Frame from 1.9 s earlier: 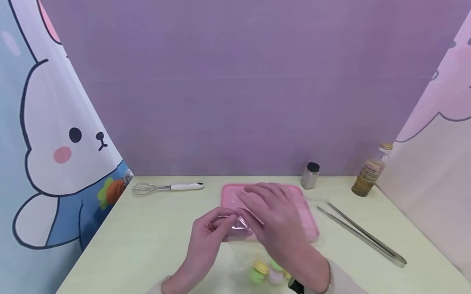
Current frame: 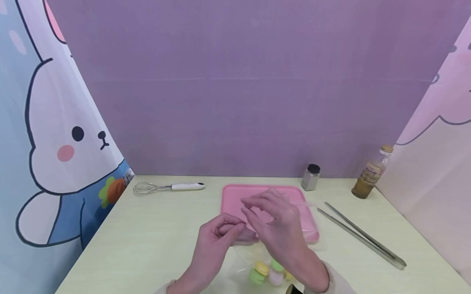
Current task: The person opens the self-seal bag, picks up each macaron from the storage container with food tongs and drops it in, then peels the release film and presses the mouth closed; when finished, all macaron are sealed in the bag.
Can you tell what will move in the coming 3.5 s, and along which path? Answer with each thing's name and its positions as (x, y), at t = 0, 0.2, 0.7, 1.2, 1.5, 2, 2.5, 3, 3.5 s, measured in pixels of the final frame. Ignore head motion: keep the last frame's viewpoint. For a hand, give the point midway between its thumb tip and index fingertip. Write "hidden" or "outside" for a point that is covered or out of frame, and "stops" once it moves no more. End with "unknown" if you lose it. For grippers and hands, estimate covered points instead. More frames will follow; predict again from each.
clear plastic bag of macarons: (263, 252) (264, 252) (264, 251) (260, 252) (259, 252) (262, 243) (267, 240) stops
thin clear release film strip: hidden (280, 203) (281, 203) (280, 202) (279, 201) (266, 195) (272, 181) (295, 173) (327, 152)
left hand: (243, 227) (244, 227) (244, 229) (244, 229) (243, 228) (236, 219) stops
right hand: (241, 206) (242, 205) (244, 205) (244, 200) (243, 199) (246, 183) (270, 157) (305, 130) (344, 100)

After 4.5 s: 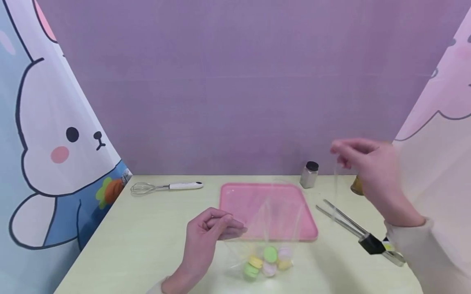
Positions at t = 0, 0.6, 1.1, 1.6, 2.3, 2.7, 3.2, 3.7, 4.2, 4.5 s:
clear plastic bag of macarons: (265, 237) (265, 235) (265, 236) (265, 235) (265, 236) (267, 237) (268, 237) (268, 245) (267, 248) (267, 250)
thin clear release film strip: (336, 189) (336, 257) (337, 259) (340, 265) stops
left hand: (230, 218) (231, 218) (230, 218) (230, 216) (228, 215) (221, 206) (219, 205) (215, 212) (216, 217) (216, 218)
right hand: (331, 146) (322, 222) (327, 219) (313, 203) (292, 197) (305, 202) (314, 206) (318, 217) (321, 228) (321, 231)

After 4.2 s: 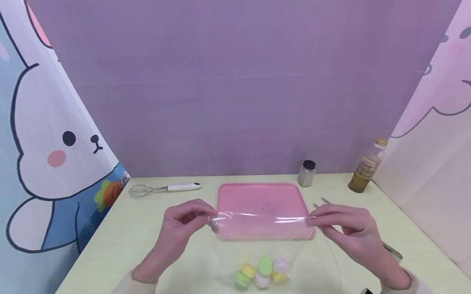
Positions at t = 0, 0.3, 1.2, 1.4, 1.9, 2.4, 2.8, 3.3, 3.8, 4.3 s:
clear plastic bag of macarons: (261, 247) (261, 248) (262, 249) (262, 249) (262, 248) (261, 251) (259, 252) (257, 255) (257, 255) (246, 249)
left hand: (211, 216) (211, 218) (217, 222) (218, 220) (219, 216) (221, 221) (215, 220) (240, 228) (230, 232) (200, 222)
right hand: (315, 226) (315, 228) (309, 225) (312, 224) (305, 219) (258, 230) (289, 230) (295, 235) (299, 236) (282, 218)

